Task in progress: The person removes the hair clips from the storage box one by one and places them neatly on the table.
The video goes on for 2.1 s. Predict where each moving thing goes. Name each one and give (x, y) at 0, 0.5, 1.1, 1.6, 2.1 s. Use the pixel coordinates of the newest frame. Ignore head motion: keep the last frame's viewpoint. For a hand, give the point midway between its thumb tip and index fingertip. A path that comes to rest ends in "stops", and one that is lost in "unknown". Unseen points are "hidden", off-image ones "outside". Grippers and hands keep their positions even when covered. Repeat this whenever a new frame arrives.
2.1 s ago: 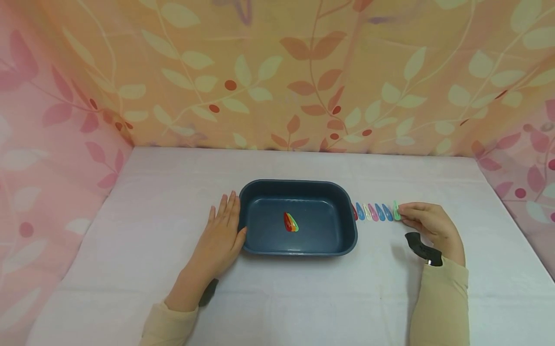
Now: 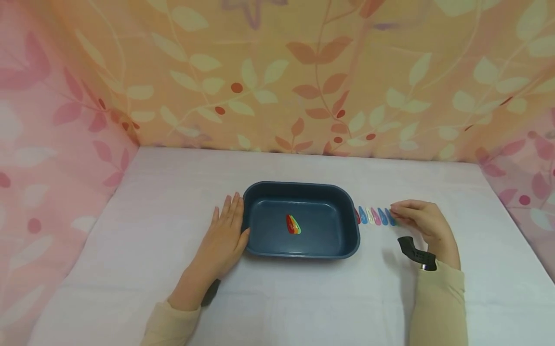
right hand: (393, 208) (382, 203) (364, 202) (344, 201) unknown

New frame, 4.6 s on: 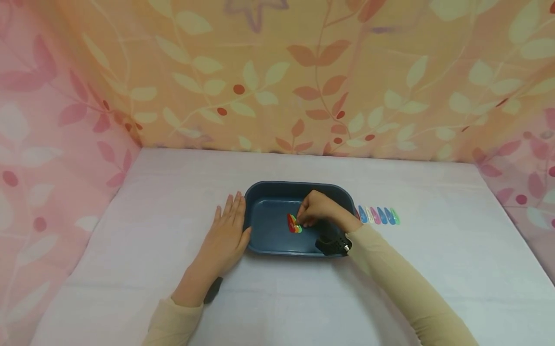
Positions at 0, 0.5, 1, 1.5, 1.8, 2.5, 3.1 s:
green hair clip: (297, 225) (298, 224) (298, 222) (297, 217) (301, 214) (307, 214) hidden
right hand: (296, 223) (296, 224) (296, 221) (297, 216) (300, 212) (308, 214) unknown

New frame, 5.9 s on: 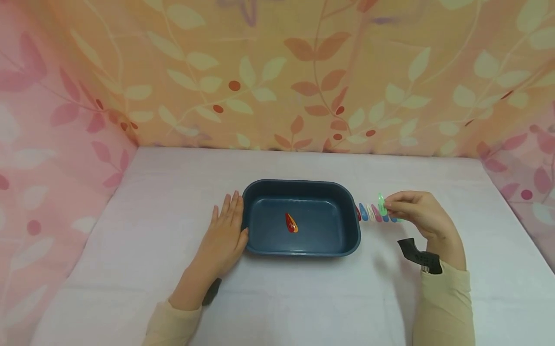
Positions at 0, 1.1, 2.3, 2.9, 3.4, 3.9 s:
green hair clip: (382, 206) (401, 211) stops
right hand: (384, 205) (407, 212) (404, 215) (405, 215) (410, 213) (412, 211)

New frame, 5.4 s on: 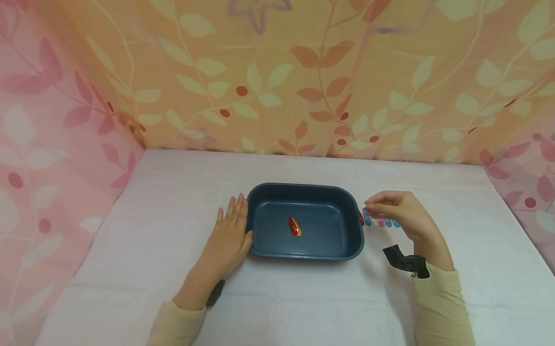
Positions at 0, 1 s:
right hand: (366, 206) (337, 210)

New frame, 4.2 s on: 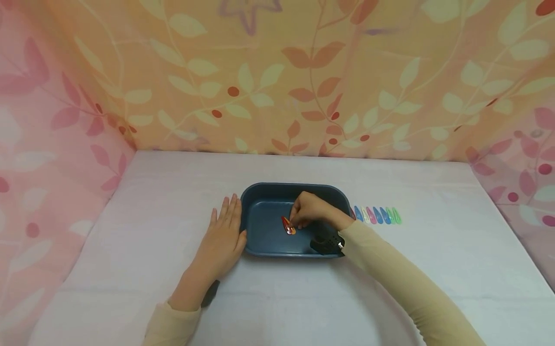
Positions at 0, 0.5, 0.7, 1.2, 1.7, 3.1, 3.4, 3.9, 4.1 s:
orange hair clip: (290, 226) (292, 227) (292, 226) (291, 221) (291, 222) (293, 215) (301, 214) (314, 210) (318, 209)
right hand: (290, 226) (290, 225) (290, 224) (290, 220) (289, 221) (293, 214) (301, 212) (314, 209) (318, 208)

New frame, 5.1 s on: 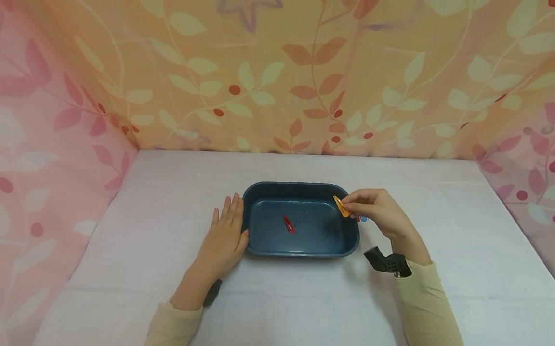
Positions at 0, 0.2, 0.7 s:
orange hair clip: (342, 207) (346, 206) (356, 204)
right hand: (344, 206) (348, 206) (358, 203)

